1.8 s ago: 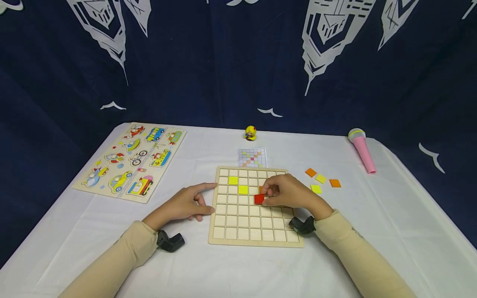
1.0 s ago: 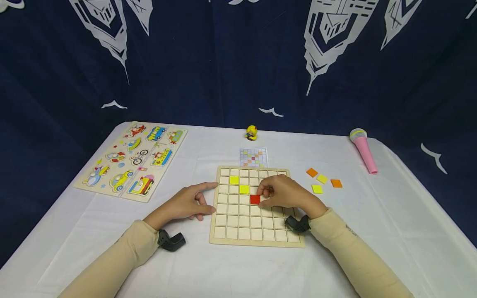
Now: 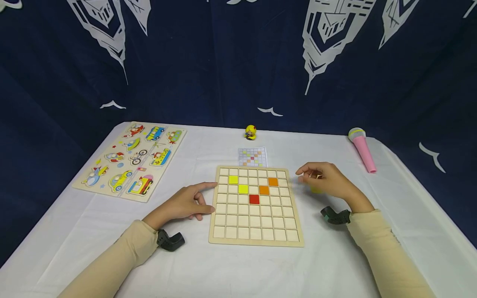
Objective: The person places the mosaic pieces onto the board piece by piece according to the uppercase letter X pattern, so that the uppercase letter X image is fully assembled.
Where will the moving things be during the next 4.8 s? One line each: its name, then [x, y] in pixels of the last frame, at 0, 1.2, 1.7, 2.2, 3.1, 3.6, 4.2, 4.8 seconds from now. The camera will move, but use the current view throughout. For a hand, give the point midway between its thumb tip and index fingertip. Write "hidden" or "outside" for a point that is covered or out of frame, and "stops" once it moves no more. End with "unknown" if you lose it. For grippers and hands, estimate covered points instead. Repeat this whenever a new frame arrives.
orange square tile: [335, 182] [335, 182] [335, 182] [330, 180] [303, 178] [287, 184] [270, 191] [256, 198]
right hand: [304, 178] [346, 179] [343, 183] [338, 183] [312, 182] [296, 188] [279, 193] [265, 201]

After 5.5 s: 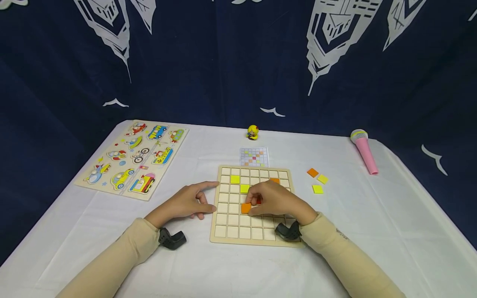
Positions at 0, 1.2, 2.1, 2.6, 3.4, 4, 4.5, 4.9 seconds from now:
yellow square tile: [317, 190] [317, 190] [317, 190] [317, 190] [316, 190] [303, 190] [294, 193] [287, 197]
right hand: [256, 210] [282, 199] [320, 189] [329, 190] [325, 192] [313, 191] [304, 195] [297, 200]

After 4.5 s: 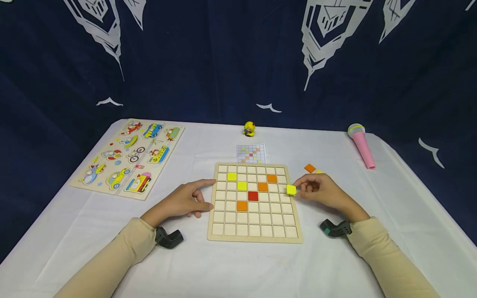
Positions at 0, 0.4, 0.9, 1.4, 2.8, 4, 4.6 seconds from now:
yellow square tile: [291, 190] [284, 194] [274, 205] [268, 207] stops
right hand: [301, 192] [294, 197] [284, 207] [279, 208] [301, 173] [316, 167] [315, 171]

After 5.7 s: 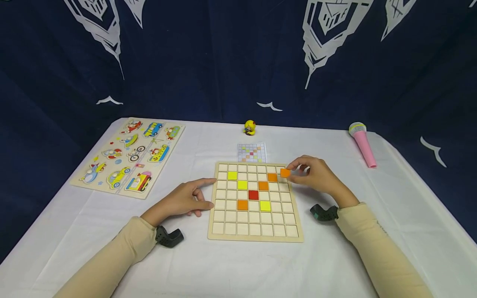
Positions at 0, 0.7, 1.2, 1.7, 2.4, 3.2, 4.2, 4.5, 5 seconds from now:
orange square tile: [285, 173] [268, 185] [255, 196] [244, 207] [232, 215] stops
right hand: [294, 175] [277, 188] [265, 199] [252, 210] [241, 217] [247, 211] [299, 172] [317, 165] [328, 169]

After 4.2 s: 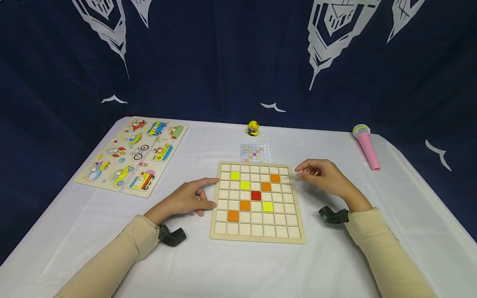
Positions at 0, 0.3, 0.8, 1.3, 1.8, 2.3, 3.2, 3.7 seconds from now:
yellow square tile: [324, 176] [324, 176] [324, 176] [324, 176] [321, 177] [313, 179] [301, 194] [290, 206]
right hand: [303, 173] [320, 166] [332, 170] [332, 174] [329, 178] [322, 181] [310, 197] [299, 210]

